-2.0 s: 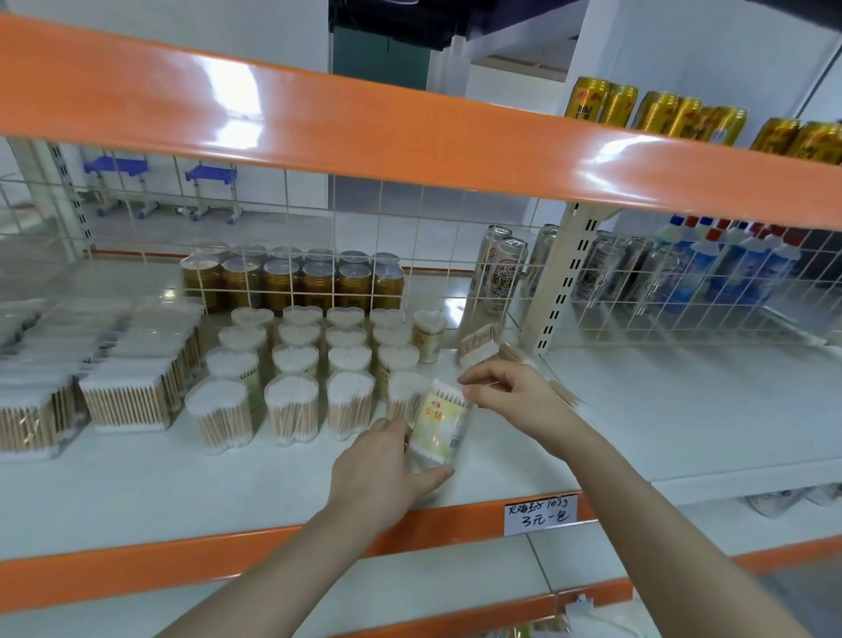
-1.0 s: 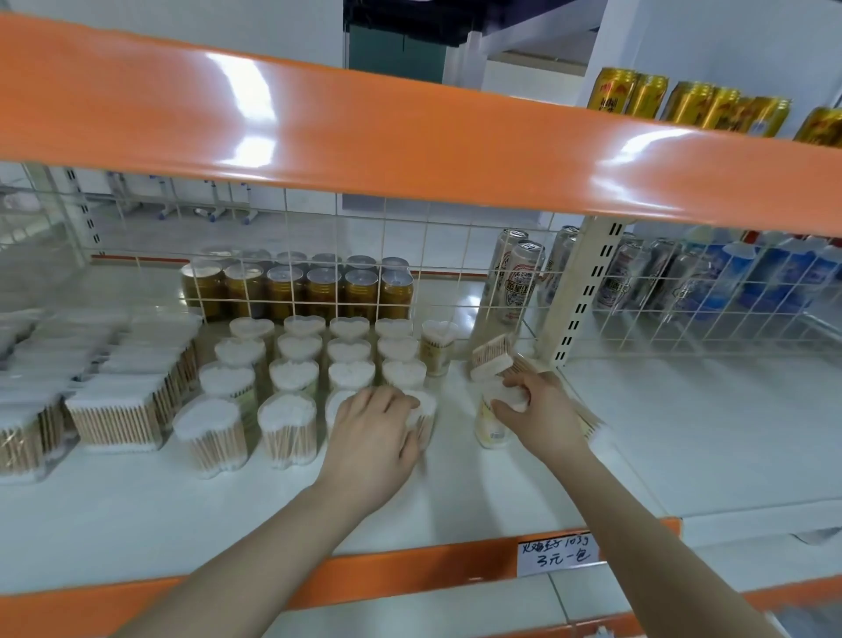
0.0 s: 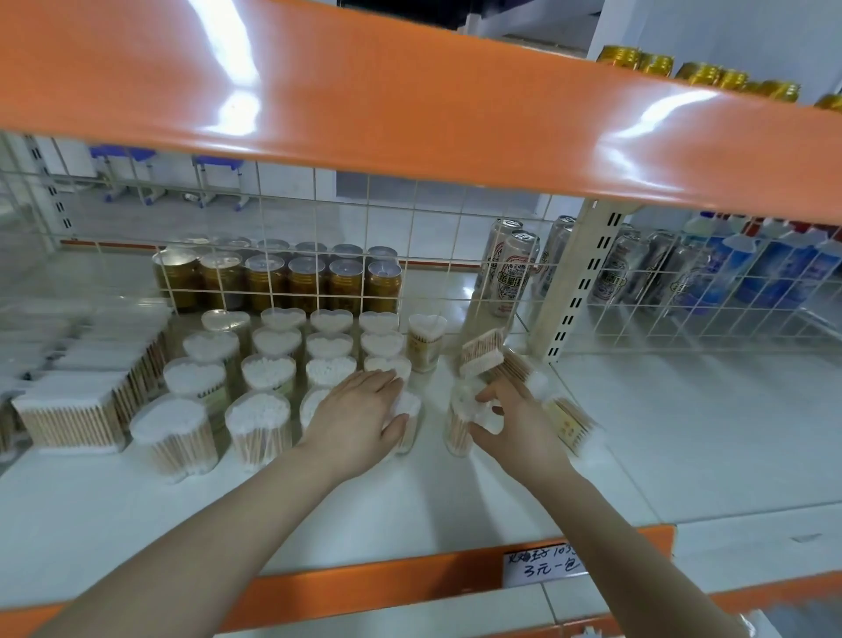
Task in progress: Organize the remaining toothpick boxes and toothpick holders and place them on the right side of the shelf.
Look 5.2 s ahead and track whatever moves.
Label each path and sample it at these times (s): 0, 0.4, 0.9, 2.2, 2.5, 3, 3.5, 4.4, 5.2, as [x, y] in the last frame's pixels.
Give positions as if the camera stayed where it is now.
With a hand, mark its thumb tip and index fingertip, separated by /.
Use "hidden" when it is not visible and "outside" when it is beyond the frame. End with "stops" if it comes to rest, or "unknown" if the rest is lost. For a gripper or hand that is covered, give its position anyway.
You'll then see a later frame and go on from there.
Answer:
clear heart-shaped toothpick holder: [464, 416] [450, 385] [438, 366] stops
clear heart-shaped toothpick holder: [572, 426] [572, 426] [572, 426] [565, 411] [574, 423] [574, 430] [543, 446] [504, 459] [484, 470]
left hand: [412, 412]/[409, 361] [407, 414]/[406, 364] [410, 415]/[391, 405] [484, 432]/[473, 430] [485, 436]/[489, 420] [468, 442]/[469, 433] [483, 464]/[477, 411] [504, 488]/[463, 455] [484, 497]/[435, 500]
right hand: [468, 421]/[478, 395] [449, 391]/[460, 369] [432, 375]/[446, 356] [561, 414]/[563, 386] [577, 441]/[589, 407] [578, 453]/[589, 421] [560, 429]/[562, 408] [511, 389]/[516, 421] [501, 395]/[493, 421]

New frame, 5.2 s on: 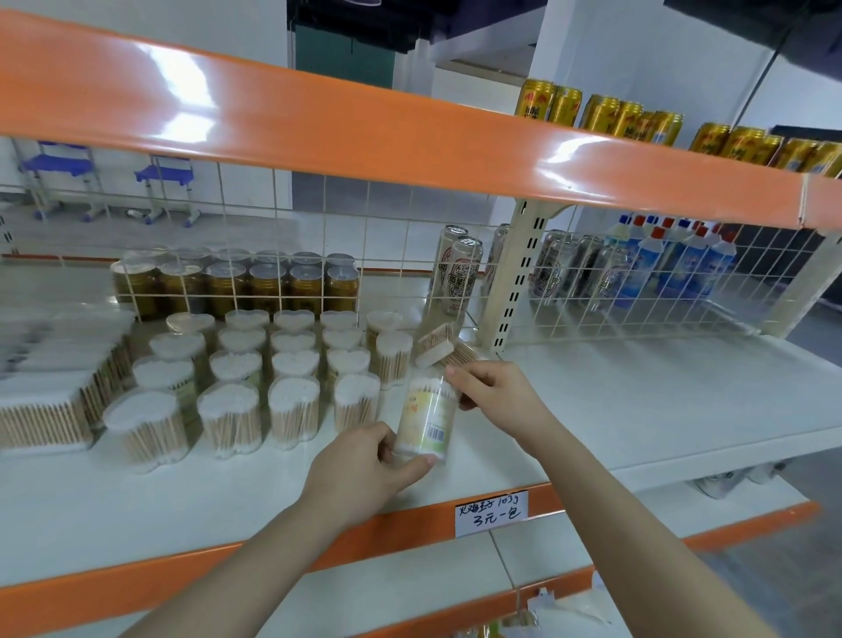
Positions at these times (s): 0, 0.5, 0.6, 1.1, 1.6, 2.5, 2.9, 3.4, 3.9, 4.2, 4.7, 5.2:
clear heart-shaped toothpick holder: [428, 417] [419, 423] [421, 421] [443, 421] [465, 404] [448, 411] [452, 406] [441, 397] [426, 387] [410, 385] [399, 379] [396, 377]
left hand: [434, 453]/[392, 460] [434, 459]/[389, 447] [435, 460]/[390, 444] [419, 439]/[408, 406] [370, 424]/[372, 414] [349, 433]/[355, 398] [352, 428]/[356, 402] [351, 429]/[355, 404] [352, 430]/[359, 401] [349, 433]/[359, 404] [348, 410]/[360, 403] [350, 405]/[358, 406]
right hand: [445, 367]/[440, 391] [443, 383]/[436, 383] [443, 383]/[437, 384] [455, 389]/[457, 380] [466, 392]/[476, 374] [452, 415]/[457, 388] [447, 401]/[464, 387] [441, 402]/[451, 381] [416, 389]/[426, 356] [406, 388]/[414, 353] [405, 380]/[407, 350] [401, 377]/[407, 349]

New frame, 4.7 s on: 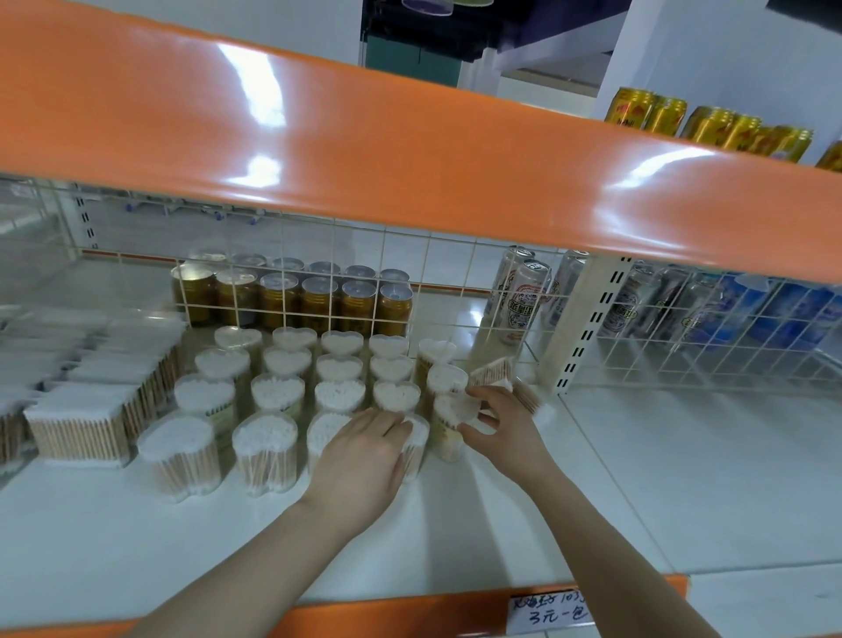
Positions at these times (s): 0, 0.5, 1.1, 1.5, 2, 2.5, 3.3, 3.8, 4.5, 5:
clear heart-shaped toothpick holder: [534, 403] [534, 403] [524, 411] [529, 405] [531, 410] [550, 434] [528, 486] [525, 485] [504, 488] [493, 494]
left hand: [392, 460]/[405, 450] [395, 456]/[403, 454] [438, 448]/[439, 443] [447, 457]/[451, 431] [434, 475]/[441, 431] [466, 475]/[472, 461] [505, 504]/[497, 428] [489, 549]/[476, 479] [507, 529]/[500, 482] [492, 529]/[477, 493]
right hand: [457, 426]/[462, 390] [452, 421]/[462, 388] [522, 424]/[522, 397] [522, 428]/[549, 394] [524, 430]/[549, 401] [551, 452]/[571, 424] [554, 437]/[540, 443] [548, 426]/[540, 467] [526, 437]/[530, 448] [500, 423]/[519, 451]

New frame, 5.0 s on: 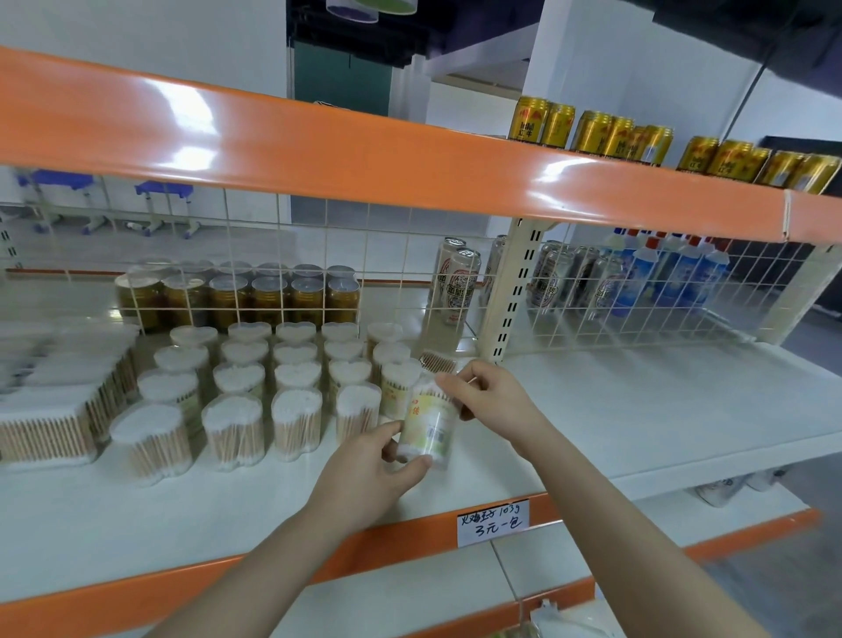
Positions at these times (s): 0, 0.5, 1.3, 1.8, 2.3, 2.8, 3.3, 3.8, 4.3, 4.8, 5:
clear heart-shaped toothpick holder: [429, 421] [426, 418] [438, 420] [452, 422] [447, 433] [424, 427] [416, 413] [422, 402] stops
left hand: [433, 452]/[422, 432] [439, 449]/[418, 423] [427, 445]/[408, 396] [350, 441]/[362, 419] [350, 449]/[357, 415] [349, 449]/[356, 429] [350, 455]/[360, 432] [369, 416]/[376, 406] [402, 394]/[404, 401] [406, 393]/[412, 393] [405, 392]/[414, 395]
right hand: [435, 373]/[452, 394] [440, 373]/[448, 392] [458, 396]/[456, 376] [451, 411]/[470, 380] [449, 439]/[463, 404] [424, 439]/[434, 398] [407, 425]/[426, 390] [453, 418]/[461, 369] [457, 391]/[463, 359] [438, 386]/[451, 357] [437, 386]/[449, 360]

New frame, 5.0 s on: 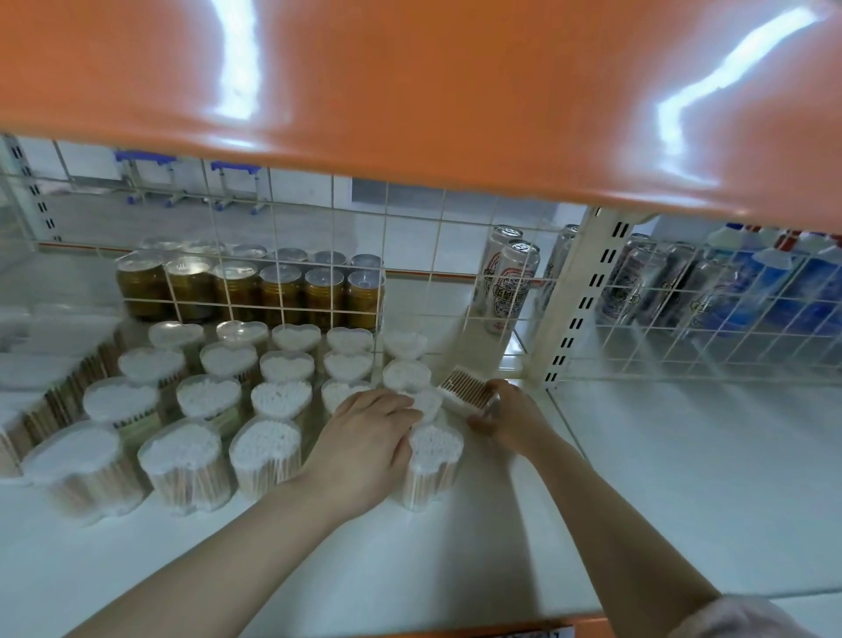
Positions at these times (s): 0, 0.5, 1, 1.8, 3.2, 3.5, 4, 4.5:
flat toothpick pack with green label: [464, 392] [476, 412] [512, 451] [487, 558] [368, 558] [350, 555] [334, 552] [343, 547]
left hand: [410, 443]/[426, 441] [404, 447]/[418, 435] [401, 473]/[415, 441] [472, 563]/[468, 500] [325, 550]/[309, 478] [306, 579]/[310, 508] [305, 594]/[293, 565] [310, 587]/[305, 541]
right hand: [465, 418]/[486, 383] [482, 438]/[499, 398] [532, 456]/[535, 432] [527, 504]/[518, 540] [414, 553]/[416, 474] [389, 517]/[381, 503] [369, 489]/[354, 476] [375, 486]/[361, 470]

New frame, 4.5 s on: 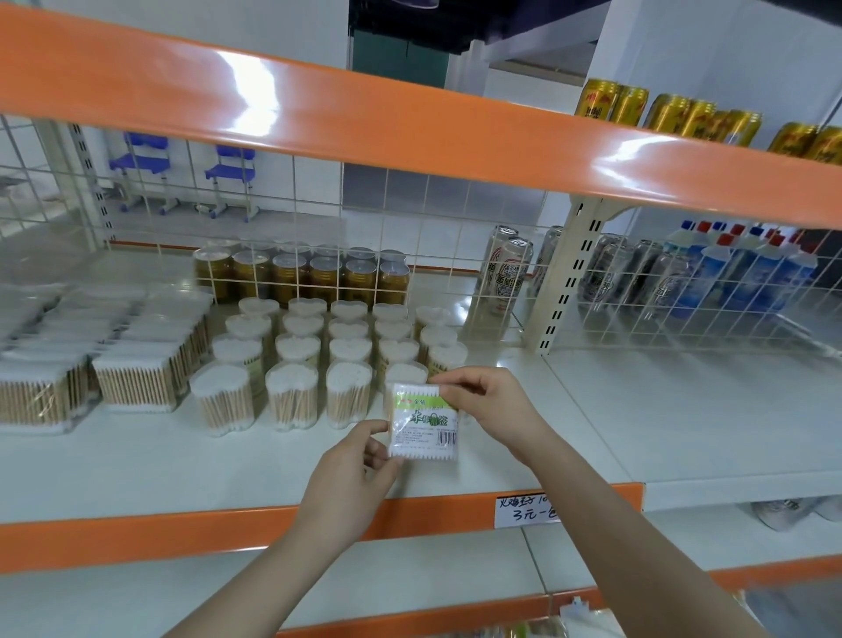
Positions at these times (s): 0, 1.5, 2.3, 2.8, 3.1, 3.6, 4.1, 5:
flat toothpick pack with green label: [424, 422] [298, 445] [140, 460] [118, 471] [109, 470] [82, 437] [105, 401] [111, 398]
left hand: [401, 451]/[396, 422] [190, 483]/[192, 449] [11, 465]/[35, 433] [7, 459]/[36, 428] outside/[40, 427] outside/[17, 401] [11, 431]/[46, 383] [19, 437]/[53, 377]
right hand: [440, 388]/[429, 379] [296, 405]/[289, 402] [130, 425]/[145, 399] [142, 438]/[131, 402] [129, 440]/[118, 411] [100, 420]/[105, 399] [103, 383]/[122, 361] [133, 414]/[117, 383]

